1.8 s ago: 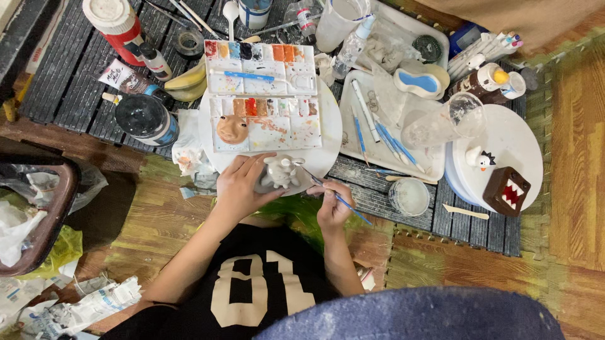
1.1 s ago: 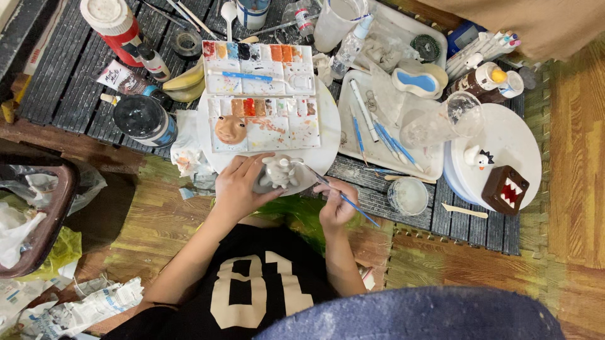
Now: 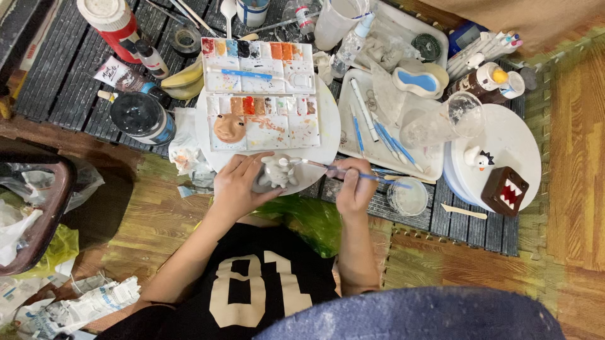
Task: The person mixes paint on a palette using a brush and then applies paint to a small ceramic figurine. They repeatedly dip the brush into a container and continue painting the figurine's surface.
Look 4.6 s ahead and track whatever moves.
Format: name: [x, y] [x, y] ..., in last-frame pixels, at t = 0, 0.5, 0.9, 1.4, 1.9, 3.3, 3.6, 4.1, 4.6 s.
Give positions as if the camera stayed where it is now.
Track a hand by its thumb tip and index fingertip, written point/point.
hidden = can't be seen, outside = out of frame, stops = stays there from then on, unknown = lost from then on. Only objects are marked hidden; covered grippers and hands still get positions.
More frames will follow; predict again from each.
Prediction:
blue-handled paintbrush: [357, 174] [346, 147] [337, 141] [334, 138] [334, 140] [356, 146] [348, 154] [355, 167] [341, 178]
right hand: [351, 166]/[341, 166] [335, 143]/[325, 148] [324, 139]/[316, 146] [320, 136]/[311, 146] [321, 138]/[312, 146] [355, 141]/[341, 147] [354, 151]/[341, 153] [350, 164]/[341, 162] [322, 168]/[319, 170]

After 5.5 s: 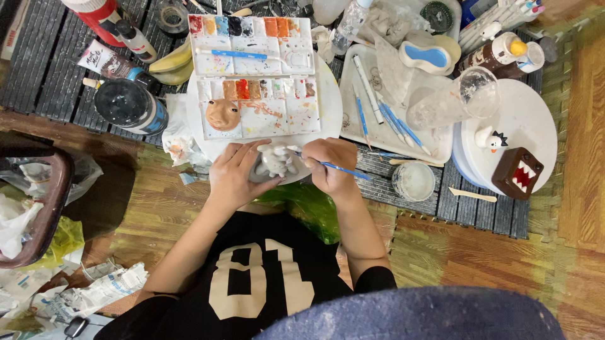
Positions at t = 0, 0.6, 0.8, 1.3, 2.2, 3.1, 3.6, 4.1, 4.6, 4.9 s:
blue-handled paintbrush: [331, 164] [346, 157] [345, 150] [348, 154] [341, 175] [345, 172] [342, 171] stops
right hand: [306, 156]/[306, 153] [338, 150]/[331, 154] [336, 145]/[328, 151] [334, 147]/[328, 147] [339, 167]/[337, 167] [336, 163]/[336, 162] [343, 166]/[335, 162] [337, 165]/[331, 161] [346, 163]/[339, 160] [341, 162]/[333, 160]

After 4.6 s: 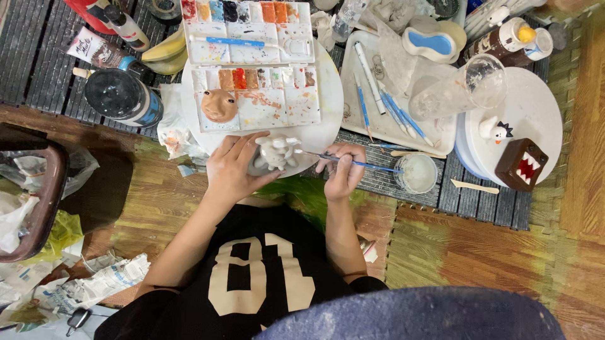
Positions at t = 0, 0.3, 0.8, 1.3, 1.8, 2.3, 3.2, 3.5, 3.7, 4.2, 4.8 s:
blue-handled paintbrush: [346, 161] [342, 160] [340, 162] [341, 160] [352, 158] [359, 165] [354, 158] [358, 157] [362, 157] [353, 157] [345, 164]
right hand: [348, 156]/[340, 153] [342, 155]/[335, 153] [339, 157]/[331, 153] [340, 155]/[333, 151] [353, 153]/[345, 151] [357, 161]/[351, 155] [347, 151]/[339, 149] [354, 152]/[346, 149] [357, 151]/[346, 149] [339, 145]/[334, 147] [331, 156]/[327, 155]

